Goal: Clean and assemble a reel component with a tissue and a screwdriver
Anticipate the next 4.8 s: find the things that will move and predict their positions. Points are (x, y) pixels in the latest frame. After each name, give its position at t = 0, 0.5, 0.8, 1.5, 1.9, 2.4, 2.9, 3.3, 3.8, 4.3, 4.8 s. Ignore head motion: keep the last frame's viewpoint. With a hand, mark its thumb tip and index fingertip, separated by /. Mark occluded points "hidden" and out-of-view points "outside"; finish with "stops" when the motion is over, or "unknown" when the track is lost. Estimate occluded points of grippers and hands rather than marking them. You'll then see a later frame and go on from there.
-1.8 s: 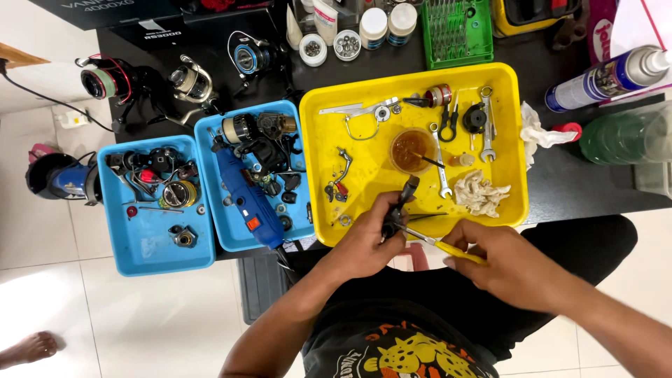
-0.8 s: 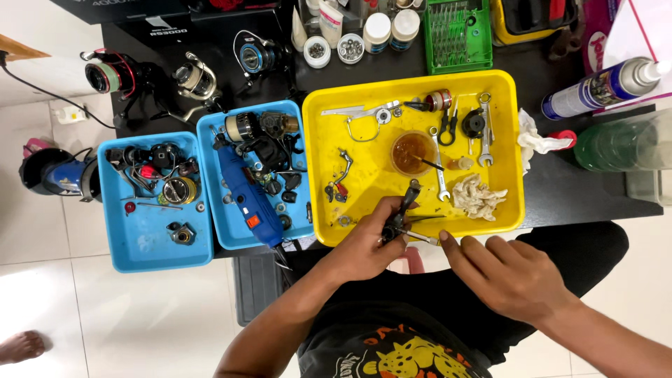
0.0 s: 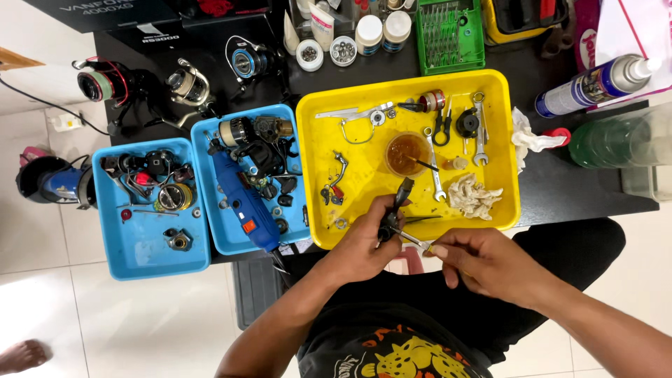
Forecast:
dark fishing reel body: (392, 219) (387, 222) (389, 220) (385, 224) (383, 225) (370, 213) (374, 201) (375, 203) (373, 202) (366, 202) (364, 200)
yellow-handled screwdriver: (434, 249) (431, 243) (438, 250) (424, 242) (423, 248) (463, 237) (480, 200) (485, 188) (496, 197) (451, 214) (443, 212)
crumpled stained tissue: (474, 196) (474, 196) (474, 196) (474, 196) (474, 196) (474, 196) (474, 196) (480, 178) stops
left hand: (397, 237)/(406, 204) (396, 237)/(402, 207) (397, 238)/(405, 205) (395, 238)/(401, 210) (393, 240)/(395, 210) (385, 229)/(386, 208) (364, 199)/(384, 182) (364, 197)/(386, 184) (360, 194)/(386, 183) (352, 193)/(381, 182) (347, 194)/(375, 181)
right hand: (436, 250)/(434, 254) (445, 252)/(433, 236) (437, 263)/(432, 245) (451, 251)/(429, 233) (429, 256)/(421, 242) (462, 249)/(455, 232) (478, 206)/(476, 192) (484, 200)/(491, 187) (497, 205)/(495, 194) (453, 217)/(443, 202) (448, 215)/(442, 203)

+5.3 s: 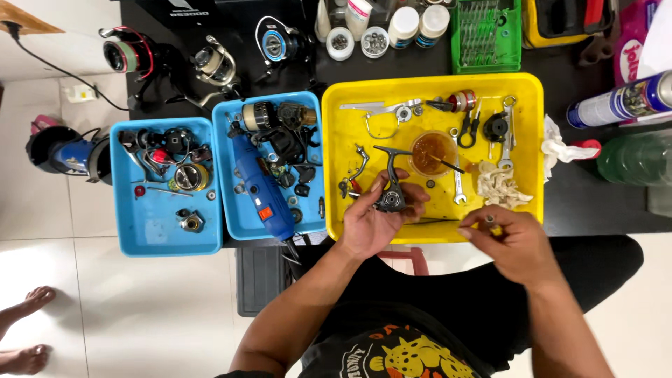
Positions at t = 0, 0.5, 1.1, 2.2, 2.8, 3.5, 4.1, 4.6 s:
dark fishing reel body: (392, 195) (417, 196) (427, 198) (432, 204) (432, 203) (422, 200) (426, 203) (431, 204)
yellow-handled screwdriver: (490, 223) (468, 216) (477, 215) (482, 212) (487, 209) (498, 230) stops
left hand: (381, 187)/(406, 178) (402, 190)/(423, 166) (415, 193)/(431, 168) (423, 196)/(438, 175) (425, 195)/(441, 174) (427, 197)/(430, 182) (431, 204)/(437, 186) (437, 207)/(443, 189)
right hand: (461, 232)/(461, 225) (434, 218)/(442, 211) (447, 216)/(457, 214) (443, 210)/(453, 209) (448, 216)/(455, 211) (514, 243)/(508, 225) (510, 238)/(501, 230) (517, 241)/(504, 232)

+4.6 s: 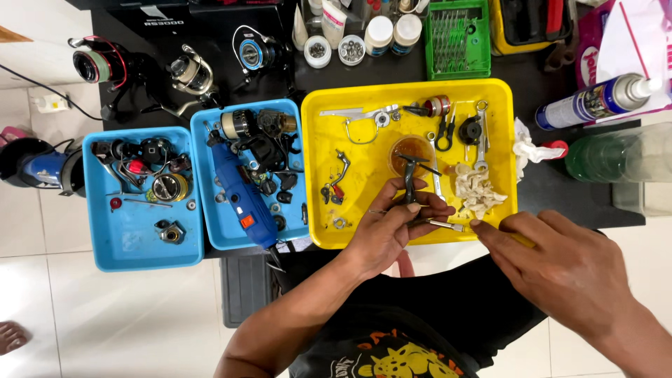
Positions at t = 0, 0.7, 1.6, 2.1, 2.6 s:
yellow-handled screwdriver: (475, 231) (472, 237) (462, 237) (455, 234) (451, 230)
right hand: (493, 238)/(481, 230) (497, 240)/(506, 246) (496, 244)/(487, 243) (474, 244)/(485, 246) (495, 238)/(476, 238)

